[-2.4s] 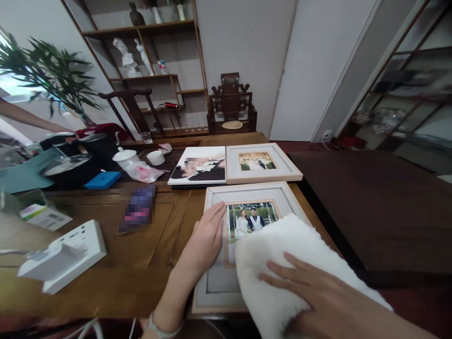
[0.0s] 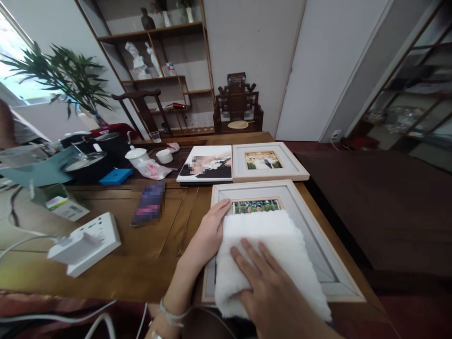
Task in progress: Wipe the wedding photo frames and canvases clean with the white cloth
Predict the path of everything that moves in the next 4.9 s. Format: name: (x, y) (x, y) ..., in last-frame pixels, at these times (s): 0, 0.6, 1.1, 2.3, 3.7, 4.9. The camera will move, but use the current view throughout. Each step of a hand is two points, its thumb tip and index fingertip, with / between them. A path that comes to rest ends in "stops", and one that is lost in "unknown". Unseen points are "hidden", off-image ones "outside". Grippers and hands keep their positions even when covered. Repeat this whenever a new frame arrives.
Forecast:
white fluffy cloth: (265, 259) (321, 245) (284, 186) (283, 195) (293, 269) (343, 249)
left hand: (224, 216)/(234, 204) (225, 216)/(233, 204) (226, 216)/(232, 204) (226, 214)/(236, 204) (231, 209)/(238, 202) (231, 209)/(236, 201)
right hand: (236, 291)/(241, 298) (340, 285)/(322, 296) (290, 207)/(272, 205) (288, 219)/(264, 210) (316, 314)/(276, 321) (370, 256)/(348, 263)

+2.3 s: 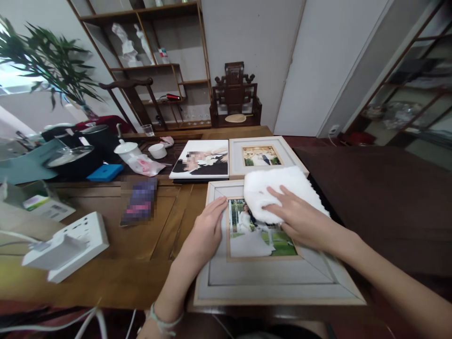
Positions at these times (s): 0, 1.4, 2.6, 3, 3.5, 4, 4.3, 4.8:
white fluffy cloth: (281, 194) (291, 274) (348, 258) (283, 193) (283, 241) (271, 199) (279, 269) (271, 182)
right hand: (286, 219)/(261, 210) (314, 323)/(273, 330) (379, 267)/(353, 274) (293, 220)/(262, 214) (293, 284)/(254, 270) (276, 227)/(248, 220) (265, 311)/(245, 301) (276, 207)/(248, 198)

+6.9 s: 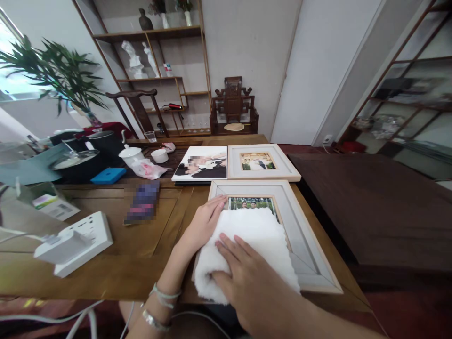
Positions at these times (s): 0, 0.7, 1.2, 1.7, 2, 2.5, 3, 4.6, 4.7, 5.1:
white fluffy cloth: (246, 252) (269, 209) (281, 186) (299, 250) (278, 187) (280, 262) (260, 188) (265, 272) (270, 244) (283, 171)
left hand: (222, 204)/(229, 199) (226, 210)/(230, 201) (227, 210)/(231, 202) (227, 210)/(231, 202) (228, 211)/(231, 203) (226, 210)/(232, 201) (227, 211)/(231, 202) (225, 210)/(228, 199) (226, 213)/(229, 201) (227, 214)/(229, 199)

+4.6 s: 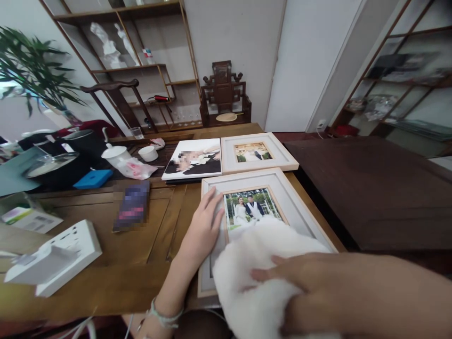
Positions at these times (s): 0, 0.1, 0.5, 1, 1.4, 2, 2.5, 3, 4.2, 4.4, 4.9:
white fluffy cloth: (268, 273) (272, 242) (281, 161) (305, 233) (282, 193) (305, 254) (273, 175) (286, 255) (270, 237) (265, 179) (247, 175)

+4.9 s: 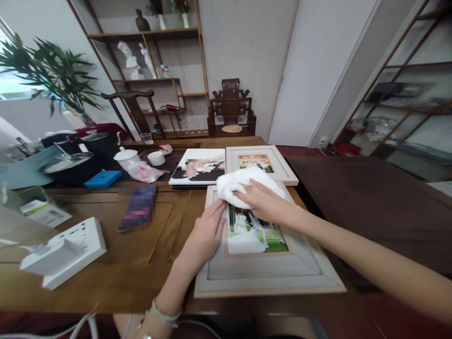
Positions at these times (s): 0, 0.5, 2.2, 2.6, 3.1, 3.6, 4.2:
white fluffy cloth: (251, 186) (286, 188) (314, 233) (249, 183) (252, 260) (339, 196) (295, 209)
left hand: (225, 218)/(229, 204) (225, 218)/(228, 204) (224, 217)/(226, 204) (220, 211)/(225, 200) (222, 208)/(226, 201) (227, 218)/(229, 203) (225, 215)/(229, 204)
right hand: (256, 203)/(231, 197) (294, 206)/(267, 198) (336, 262)/(318, 274) (253, 202)/(229, 193) (229, 301)/(232, 295) (357, 177)/(348, 192) (297, 237)/(272, 228)

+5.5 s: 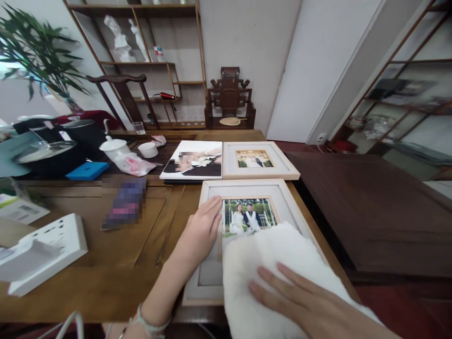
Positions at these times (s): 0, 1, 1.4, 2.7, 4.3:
white fluffy cloth: (279, 281) (268, 222) (264, 202) hidden (276, 225)

